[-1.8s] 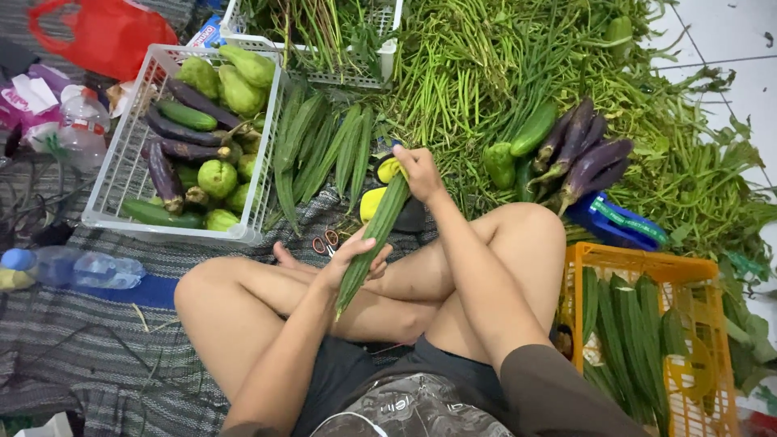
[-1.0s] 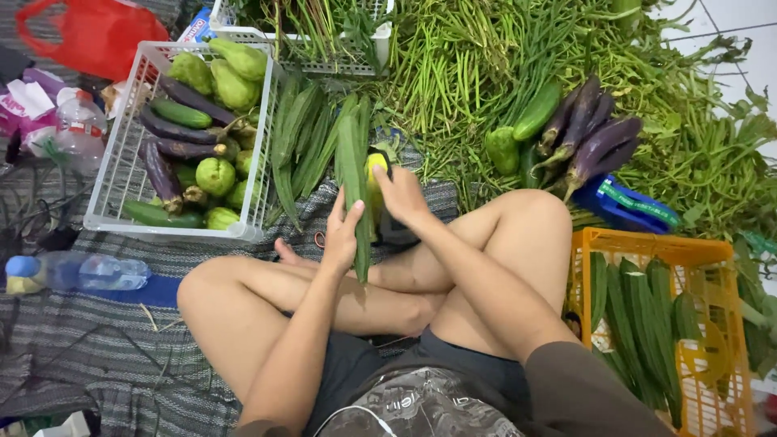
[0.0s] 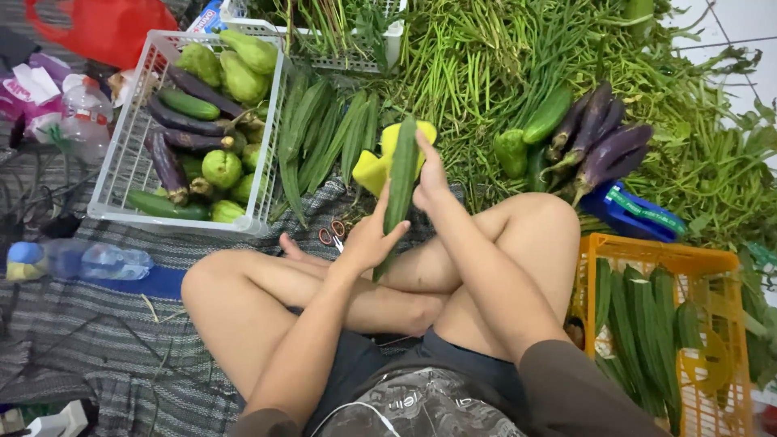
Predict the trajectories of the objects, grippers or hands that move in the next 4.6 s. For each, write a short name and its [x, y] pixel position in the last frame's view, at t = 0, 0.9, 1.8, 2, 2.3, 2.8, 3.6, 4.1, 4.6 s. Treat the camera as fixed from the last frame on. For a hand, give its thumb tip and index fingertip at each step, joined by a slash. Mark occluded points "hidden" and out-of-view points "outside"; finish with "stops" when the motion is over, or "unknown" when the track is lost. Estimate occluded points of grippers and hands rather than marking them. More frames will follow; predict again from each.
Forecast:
long green ridged gourd: [398, 194] [409, 185] [375, 194] [399, 211] [401, 215] [395, 214] [425, 205] [420, 208] [382, 207]
yellow and grey cloth: [384, 160] [389, 152] [369, 160] [381, 156] [385, 159] [380, 162] [415, 144] [422, 153] [389, 139]
left hand: [405, 225]/[387, 182] [392, 196]/[406, 218] [349, 183]/[389, 199] [376, 196]/[411, 222] [374, 202]/[412, 225] [384, 207]/[403, 227] [395, 216]/[425, 230] [387, 211]/[423, 229] [350, 195]/[395, 201]
right hand: [419, 133]/[402, 144] [440, 120]/[413, 126] [368, 186]/[361, 154] [395, 149]/[398, 125] [395, 151]/[403, 130] [384, 173]/[387, 146] [467, 118]/[447, 120] [465, 123]/[457, 127] [378, 180]/[364, 155]

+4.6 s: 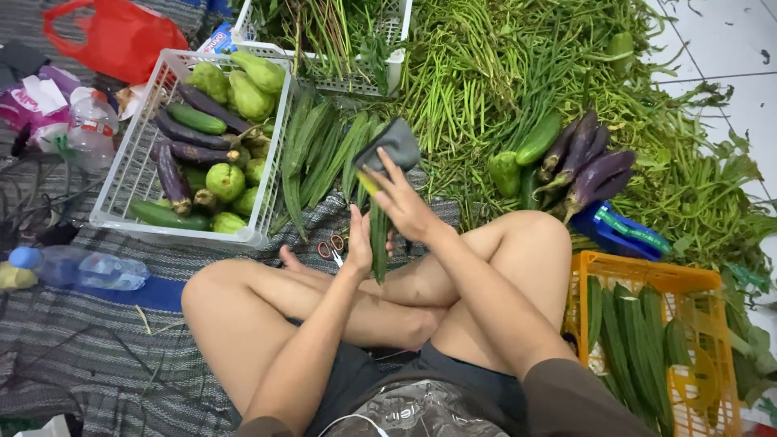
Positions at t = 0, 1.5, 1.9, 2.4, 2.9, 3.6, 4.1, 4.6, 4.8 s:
long green ridged gourd: [378, 218] [361, 235] [373, 220] [358, 222] [394, 217] [410, 219] [371, 212] [371, 235] [373, 228]
yellow and grey cloth: [386, 153] [359, 161] [382, 147] [368, 162] [392, 149] [387, 172] [388, 167] [361, 182] [363, 175]
left hand: [347, 206]/[390, 213] [325, 199]/[363, 189] [344, 215]/[381, 225] [324, 209]/[363, 217] [376, 227]/[400, 233] [401, 235]/[412, 239] [345, 201]/[375, 191] [344, 201]/[373, 196] [339, 196]/[386, 198]
right hand: [375, 191]/[362, 168] [363, 232]/[340, 221] [373, 190]/[354, 166] [366, 193]/[382, 135] [376, 163]/[397, 111] [426, 134]/[411, 143] [379, 188]/[371, 156] [352, 219]/[347, 184] [357, 202]/[348, 178]

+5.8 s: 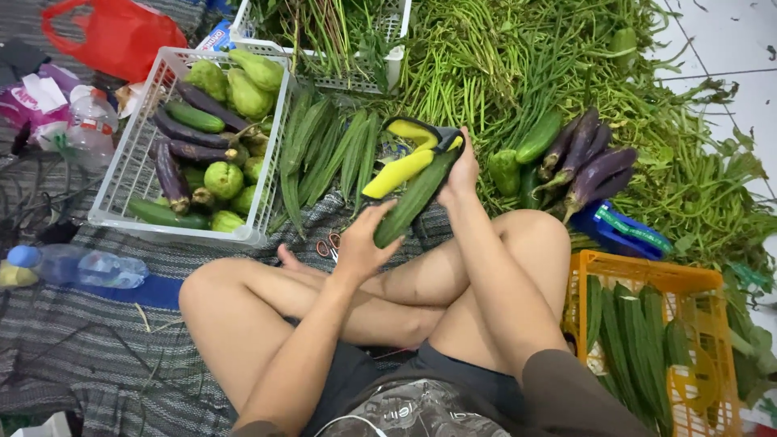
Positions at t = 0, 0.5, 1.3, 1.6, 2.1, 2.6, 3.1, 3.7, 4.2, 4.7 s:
long green ridged gourd: [415, 197] [365, 214] [378, 191] [357, 188] [353, 224] [358, 232] [391, 222] [362, 189] [390, 169] [541, 185]
yellow and grey cloth: [410, 155] [381, 144] [408, 157] [360, 184] [370, 166] [350, 180] [394, 182] [379, 204] [393, 218] [388, 226]
left hand: [402, 239]/[396, 200] [358, 203]/[375, 193] [359, 202]/[379, 211] [338, 200]/[357, 212] [340, 208]/[352, 222] [341, 209]/[362, 226] [379, 222]/[383, 228] [372, 202]/[359, 201] [411, 260]/[407, 261] [403, 262]/[399, 263]
right hand: [466, 126]/[447, 141] [367, 187]/[369, 146] [444, 144]/[427, 146] [350, 230]/[330, 206] [352, 207]/[343, 173] [345, 212]/[331, 184] [429, 157]/[426, 156] [365, 175]/[359, 191] [385, 192]/[398, 176] [546, 189]/[536, 191]

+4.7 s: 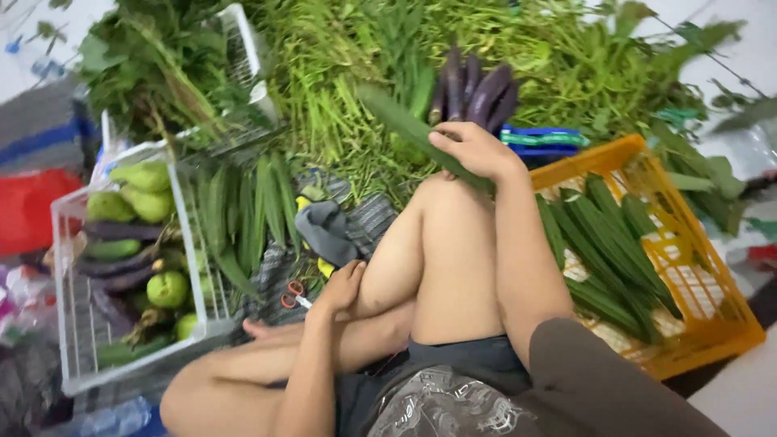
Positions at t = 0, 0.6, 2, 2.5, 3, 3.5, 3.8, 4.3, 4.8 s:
long green ridged gourd: [422, 136] [574, 230] [571, 253] [557, 252] stops
left hand: [362, 263]/[364, 264] [355, 269]/[356, 271] [350, 277]/[353, 275] [351, 279]/[352, 276] [358, 276]/[360, 276] stops
right hand: [432, 136]/[431, 140] [580, 258]/[588, 233] [542, 258]/[582, 202] [583, 230]/[604, 224] [569, 216]/[574, 195] [564, 200]/[557, 186] [573, 193]/[568, 179] [595, 176]/[597, 147] [543, 158]/[575, 116]

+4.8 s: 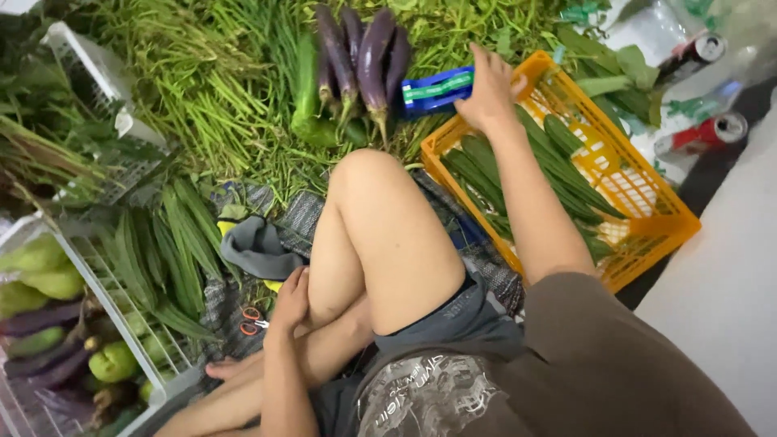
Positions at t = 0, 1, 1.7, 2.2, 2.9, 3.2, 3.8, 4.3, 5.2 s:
yellow and grey cloth: [257, 249] [231, 244] [232, 216] [209, 225] [211, 239] [209, 237] [213, 262] [205, 196] [250, 194]
left hand: [306, 272]/[311, 271] [269, 265]/[274, 259] [221, 273]/[229, 265] [215, 276]/[226, 275] [233, 276]/[236, 269] [244, 266]/[208, 260] [214, 261]/[194, 254] [284, 232]/[297, 228] [190, 292]/[177, 278]
right hand: [453, 99]/[472, 45] [226, 257]/[213, 239] [234, 215]/[237, 182] [205, 227]/[209, 222] [224, 212]/[229, 204] [200, 208]/[201, 187] [202, 270]/[219, 266] [220, 152]/[213, 170] [233, 178]/[237, 156]

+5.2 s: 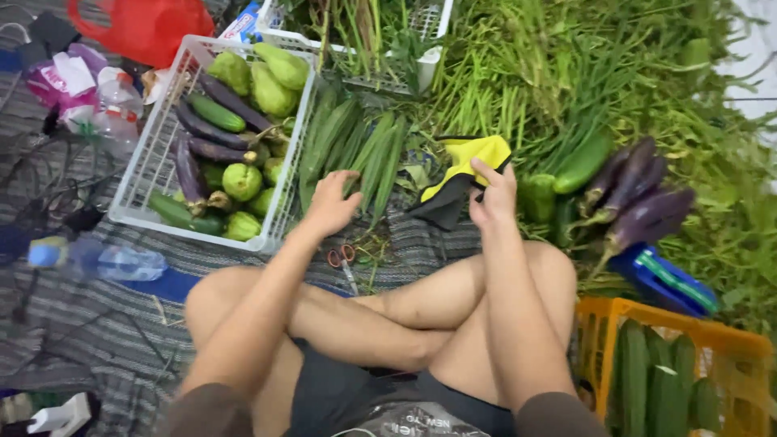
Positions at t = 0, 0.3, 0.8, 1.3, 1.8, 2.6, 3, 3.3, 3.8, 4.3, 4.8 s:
yellow and grey cloth: [464, 176] [450, 175] [446, 175] [443, 176] [443, 170] [461, 161] [405, 165] [420, 164] [424, 156] [428, 173] [425, 158]
long green ridged gourd: [331, 137] [331, 137] [343, 131] [340, 141] [314, 159] [374, 146] [374, 203] [383, 211] [393, 205] [394, 220] [393, 220]
left hand: [359, 195]/[358, 175] [376, 205]/[364, 175] [373, 196]/[362, 166] [357, 172]/[346, 161] [271, 139]/[293, 136] [385, 171]/[369, 163] [348, 162]/[387, 171] [358, 157]/[397, 173] [383, 173]/[409, 179] [383, 193]/[405, 216] [410, 239]/[410, 212]
right hand: [473, 158]/[491, 146] [448, 170]/[464, 147] [439, 170]/[459, 142] [438, 163]/[452, 149] [471, 146]/[466, 146] [499, 140]/[490, 135] [375, 220]/[368, 186] [385, 185]/[374, 162] [393, 168]/[391, 142] [435, 155]/[428, 147] [415, 182]/[403, 174]

